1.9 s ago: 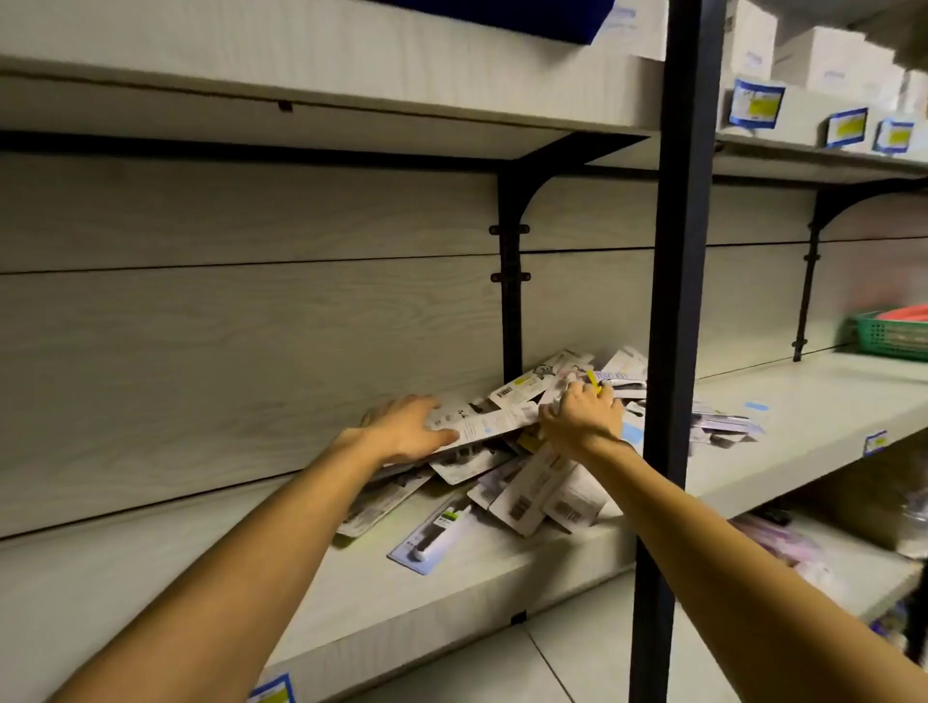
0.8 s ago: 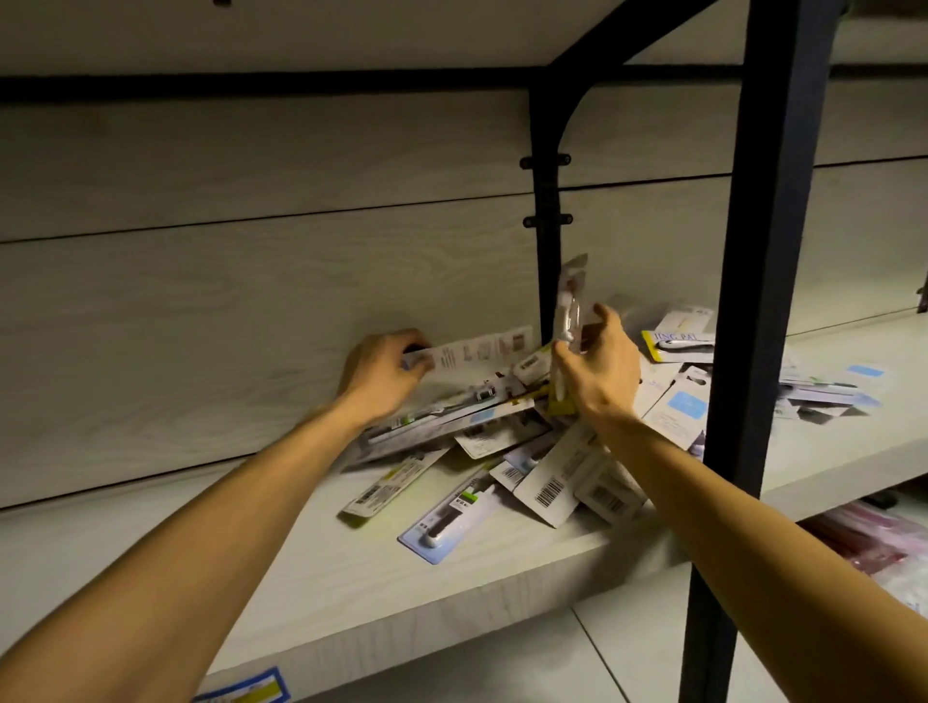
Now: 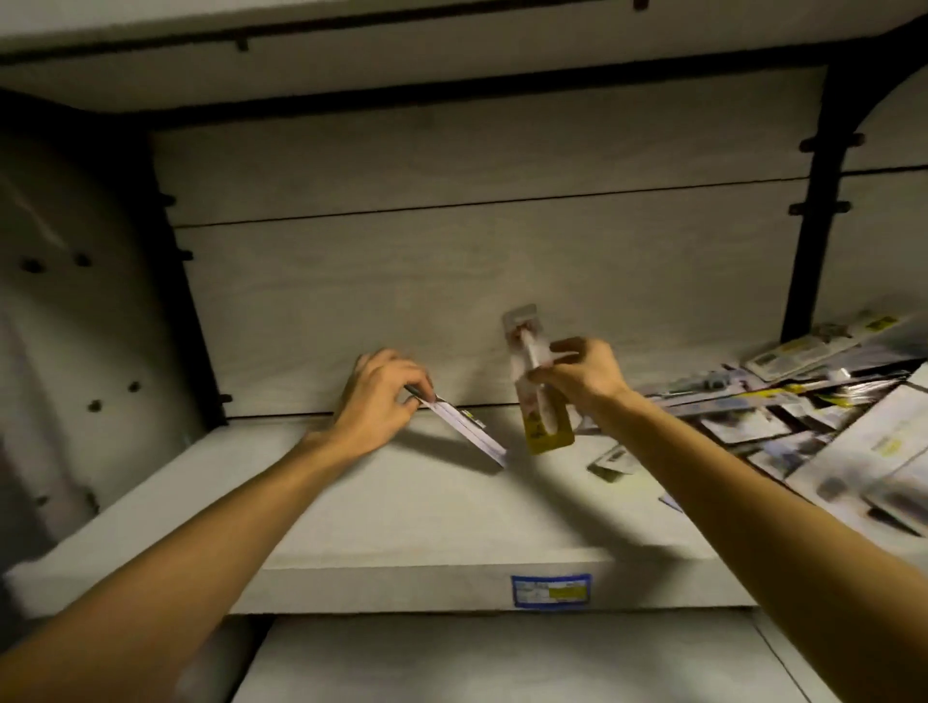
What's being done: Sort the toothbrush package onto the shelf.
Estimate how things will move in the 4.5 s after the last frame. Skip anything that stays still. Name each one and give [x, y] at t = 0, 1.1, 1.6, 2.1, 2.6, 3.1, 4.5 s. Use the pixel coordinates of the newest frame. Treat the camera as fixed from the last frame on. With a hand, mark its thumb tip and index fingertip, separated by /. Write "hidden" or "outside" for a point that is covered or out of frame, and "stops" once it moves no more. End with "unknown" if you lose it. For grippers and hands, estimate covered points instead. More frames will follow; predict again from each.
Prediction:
lavender toothbrush pack, dark brush: [461, 426] [285, 489] [258, 488] [337, 452] [466, 480] stops
yellow children's pack, white toothbrush: [535, 380] [336, 491] [309, 497] stops
lavender toothbrush pack, dark brush: [725, 403] [725, 403] [725, 403] [725, 403] [725, 403] [709, 399] [612, 359]
yellow children's pack, teal toothbrush: [826, 341] [826, 341] [826, 341] [826, 341] [826, 341] [811, 352] [817, 329]
left hand: [405, 407]/[422, 403] [270, 450]/[267, 429] [279, 428]/[282, 427] [353, 391]/[354, 388] [514, 398]/[507, 382] [746, 406]/[712, 385] [643, 297]/[645, 313]
right hand: [519, 382]/[537, 356] [341, 471]/[334, 458] [421, 459]/[394, 430] [504, 444]/[492, 413] [704, 409]/[706, 373] [842, 356]/[871, 347] [839, 319]/[867, 328]

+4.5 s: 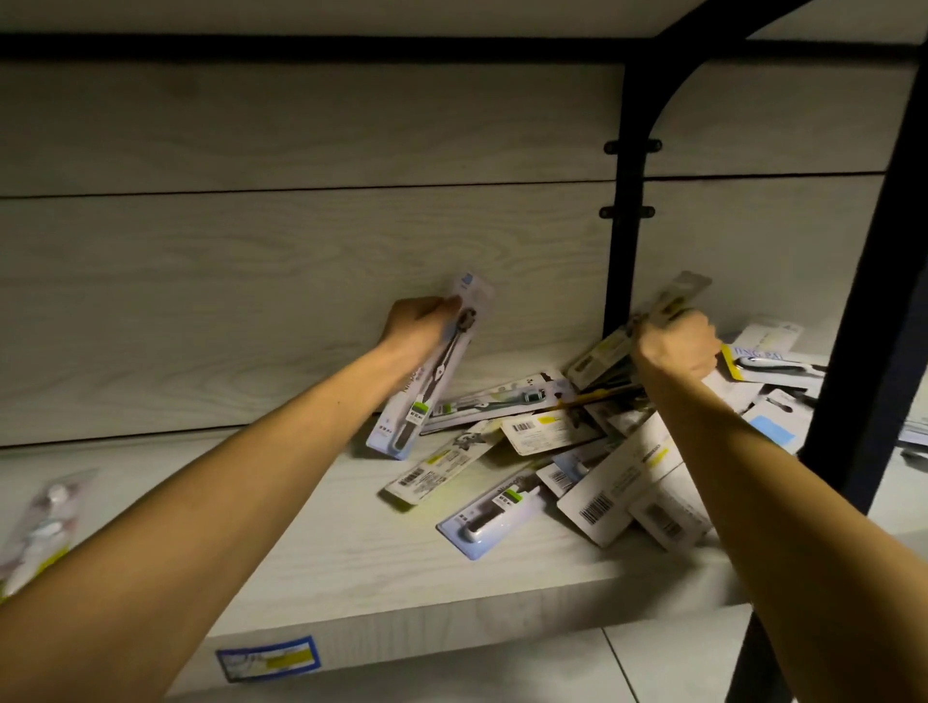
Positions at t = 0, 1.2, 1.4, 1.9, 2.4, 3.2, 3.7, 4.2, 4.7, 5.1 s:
lavender toothbrush pack, dark brush: [432, 365] outside outside outside [144, 511] [196, 531] stops
yellow children's pack, teal toothbrush: [638, 330] [146, 516] [88, 523] [14, 554] stops
lavender toothbrush pack, grey brush: [486, 401] [486, 401] [486, 401] [486, 401] [486, 401] [486, 401] [508, 398] [490, 387] [455, 361] [383, 362]
yellow children's pack, yellow toothbrush: [551, 429] [551, 429] [551, 429] [551, 429] [551, 429] [544, 431] [540, 432] [524, 409] [521, 359] [480, 346]
left hand: [457, 299]/[463, 316] [7, 396]/[21, 402] outside [68, 394]/[69, 396] [203, 424]/[198, 395] [365, 411]/[374, 398] [465, 420]/[464, 392] [457, 399]/[453, 390] [429, 387]/[423, 384] [368, 391]/[352, 369]
right hand: [651, 322]/[677, 330] [55, 457]/[122, 467] [37, 483]/[88, 493] [133, 441]/[177, 434] [294, 453]/[324, 420] [454, 431]/[477, 398] [514, 453]/[562, 411] [530, 405]/[532, 407] [529, 333]/[521, 338] [491, 295]/[487, 296]

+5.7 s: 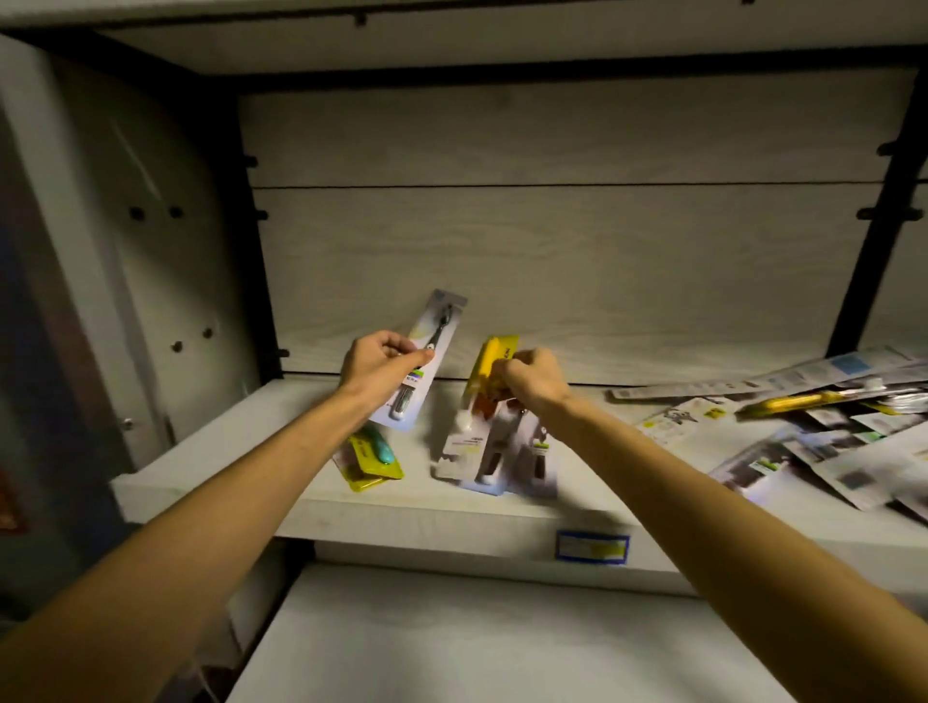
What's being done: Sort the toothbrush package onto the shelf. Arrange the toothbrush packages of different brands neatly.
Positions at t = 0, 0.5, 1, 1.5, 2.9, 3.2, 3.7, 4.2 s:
lavender toothbrush pack, grey brush: [420, 359] [411, 390] [574, 418] [627, 423] [347, 433] [351, 430] [534, 421] outside
yellow children's pack, yellow toothbrush: [477, 407] [438, 434] stops
yellow children's pack, teal toothbrush: [684, 420] [684, 420] [684, 420] [676, 426] [406, 427] [405, 437] stops
left hand: [428, 359]/[410, 358] [428, 377]/[426, 364] [575, 406]/[585, 387] [612, 414]/[632, 394] [339, 438]/[332, 409] [345, 426]/[353, 396] [523, 435]/[508, 364] outside
right hand: [496, 379]/[492, 390] [514, 403]/[512, 385] [719, 433]/[714, 401] [709, 434]/[683, 397] [438, 414]/[417, 409] [439, 432]/[417, 414] [669, 423]/[639, 396] outside

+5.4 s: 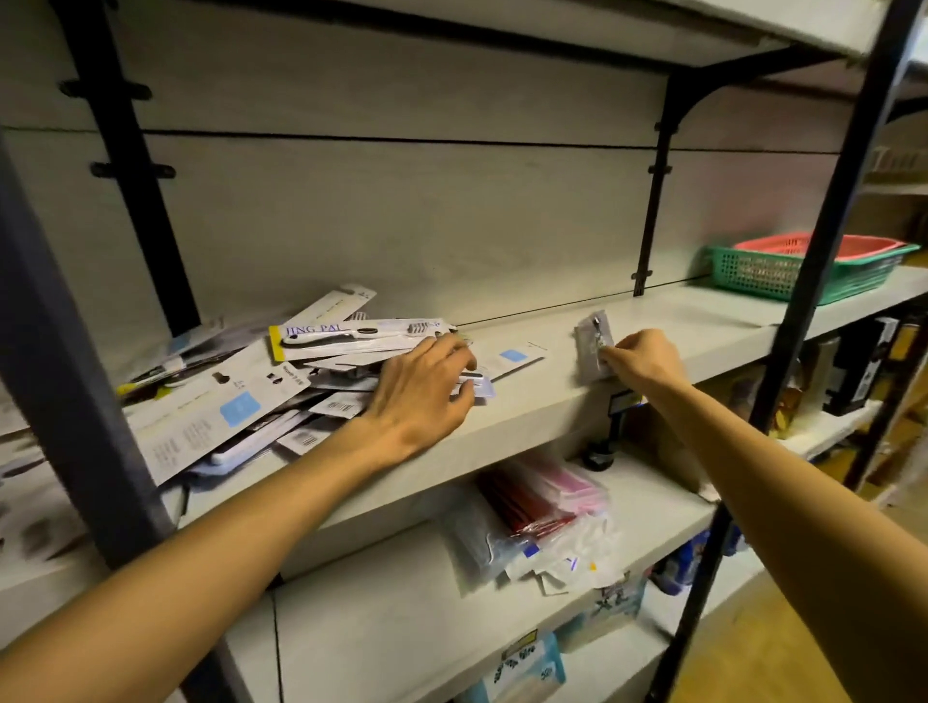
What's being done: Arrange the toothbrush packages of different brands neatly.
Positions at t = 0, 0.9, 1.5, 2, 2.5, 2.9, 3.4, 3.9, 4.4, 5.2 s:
lavender toothbrush pack, grey brush: [594, 348] [617, 342] [617, 342] [617, 342] [617, 342] [622, 346] [662, 326] [674, 323] stops
lavender toothbrush pack, black brush: [508, 359] [543, 356] [593, 311] [649, 306] [645, 312] [631, 306] [689, 333] [668, 322] stops
lavender toothbrush pack, navy brush: [467, 387] [472, 372] [555, 353] [607, 357] [590, 351] [593, 343] [619, 348] [626, 346] stops
lavender toothbrush pack, purple brush: hidden hidden hidden [474, 342] [474, 342] [474, 342] [474, 342] [496, 328] [554, 281] [601, 312]
left hand: [471, 380]/[471, 370] [479, 380]/[472, 350] [564, 367]/[558, 335] [621, 367]/[627, 342] [597, 370]/[621, 356] [632, 353]/[614, 356] [612, 336]/[609, 329] [519, 327]/[499, 313] [499, 341]/[472, 313] [486, 356]/[472, 328]
right hand: [606, 352]/[612, 368] [541, 355]/[529, 351] [621, 324]/[618, 323] [658, 311]/[647, 305] [623, 317]/[619, 319] [590, 333]/[582, 321] [613, 324]/[601, 307] [557, 312]/[552, 312] [591, 254]/[583, 257] [575, 278]/[575, 287]

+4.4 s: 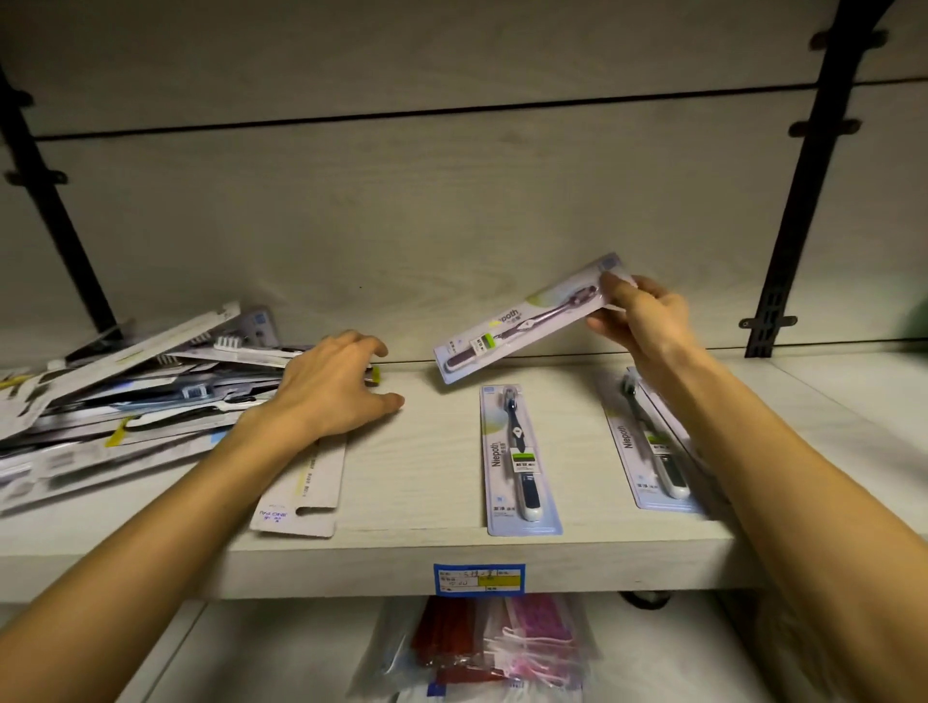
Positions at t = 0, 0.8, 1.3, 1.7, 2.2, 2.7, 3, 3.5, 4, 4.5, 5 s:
lavender toothbrush pack, purple brush: [534, 319] [540, 391] [595, 436] [541, 441] [541, 441] [541, 441] [541, 441] [541, 441] [541, 441] hidden hidden
JING PAI pack, black-and-white toothbrush: [196, 419] [196, 419] [196, 419] [196, 419] [328, 405] [345, 370] [341, 312] [279, 288] outside outside outside
JING PAI pack, brown toothbrush: [307, 478] [307, 478] [307, 478] [307, 478] [307, 478] [398, 422] [454, 340] [413, 331] outside outside outside
left hand: [399, 398]/[384, 351] [365, 417]/[368, 373] [425, 334]/[420, 335] [464, 348]/[457, 349] [321, 411]/[319, 397] [328, 413]/[320, 354] [345, 356]/[332, 331] [308, 337]/[305, 315] outside outside outside
right hand: [606, 282]/[600, 285] [589, 317]/[589, 331] [568, 344]/[568, 353] [558, 336]/[555, 338] [356, 527]/[358, 432] [422, 440]/[401, 422] [514, 295]/[500, 317] [466, 235]/[444, 260] outside outside outside

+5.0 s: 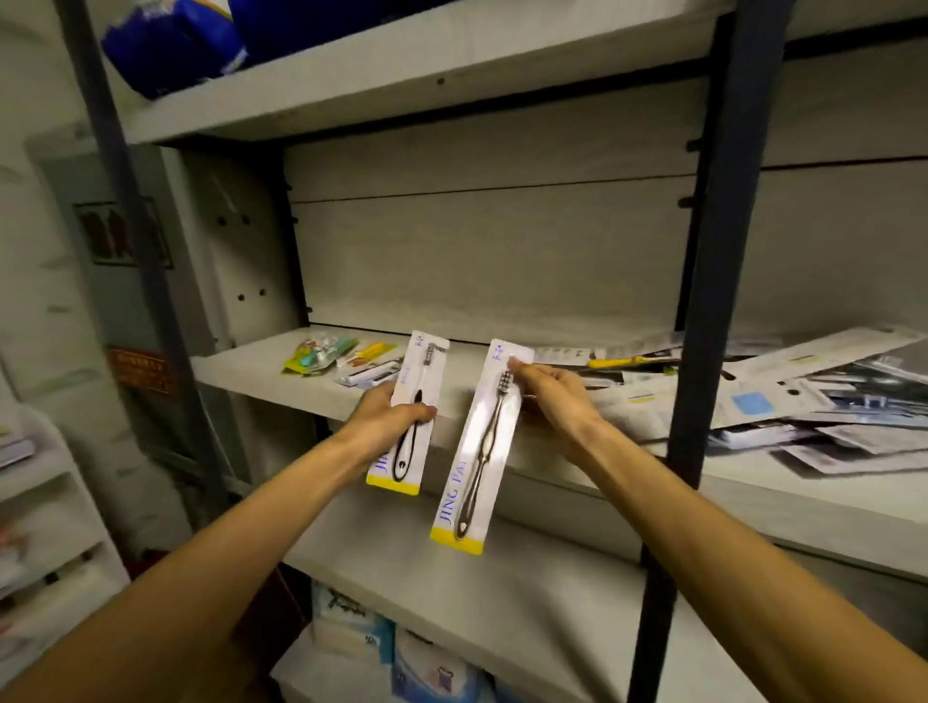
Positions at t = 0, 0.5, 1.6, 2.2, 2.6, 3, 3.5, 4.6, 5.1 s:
JING PAI pack, black-and-white toothbrush: [409, 412] [377, 354] [426, 348] [419, 340] [390, 345] [374, 355] [374, 360] [374, 360] hidden
JING PAI pack, brown toothbrush: [483, 446] [452, 394] [470, 365] [474, 361] [444, 356] [396, 369] stops
yellow children's pack, white toothbrush: [558, 355] [558, 355] [558, 355] [558, 355] [558, 355] [558, 355] [558, 355] [574, 353] [526, 294]
yellow children's pack, yellow toothbrush: [626, 362] [626, 362] [626, 362] [626, 362] [626, 362] [626, 362] [626, 362] [601, 356] [559, 320]
left hand: [426, 410]/[425, 399] [389, 361]/[392, 354] [448, 349]/[448, 329] [448, 341]/[447, 344] [411, 344]/[413, 337] [397, 356]/[401, 343] [440, 355]/[450, 345] [534, 333]/[535, 339] [509, 288]/[506, 301]
right hand: [510, 362]/[501, 377] [482, 336]/[478, 349] [504, 341]/[507, 330] [517, 335]/[518, 327] [480, 334]/[478, 327] [437, 344]/[440, 340] [531, 348]/[531, 337] [613, 365]/[614, 345] [556, 326]/[545, 320]

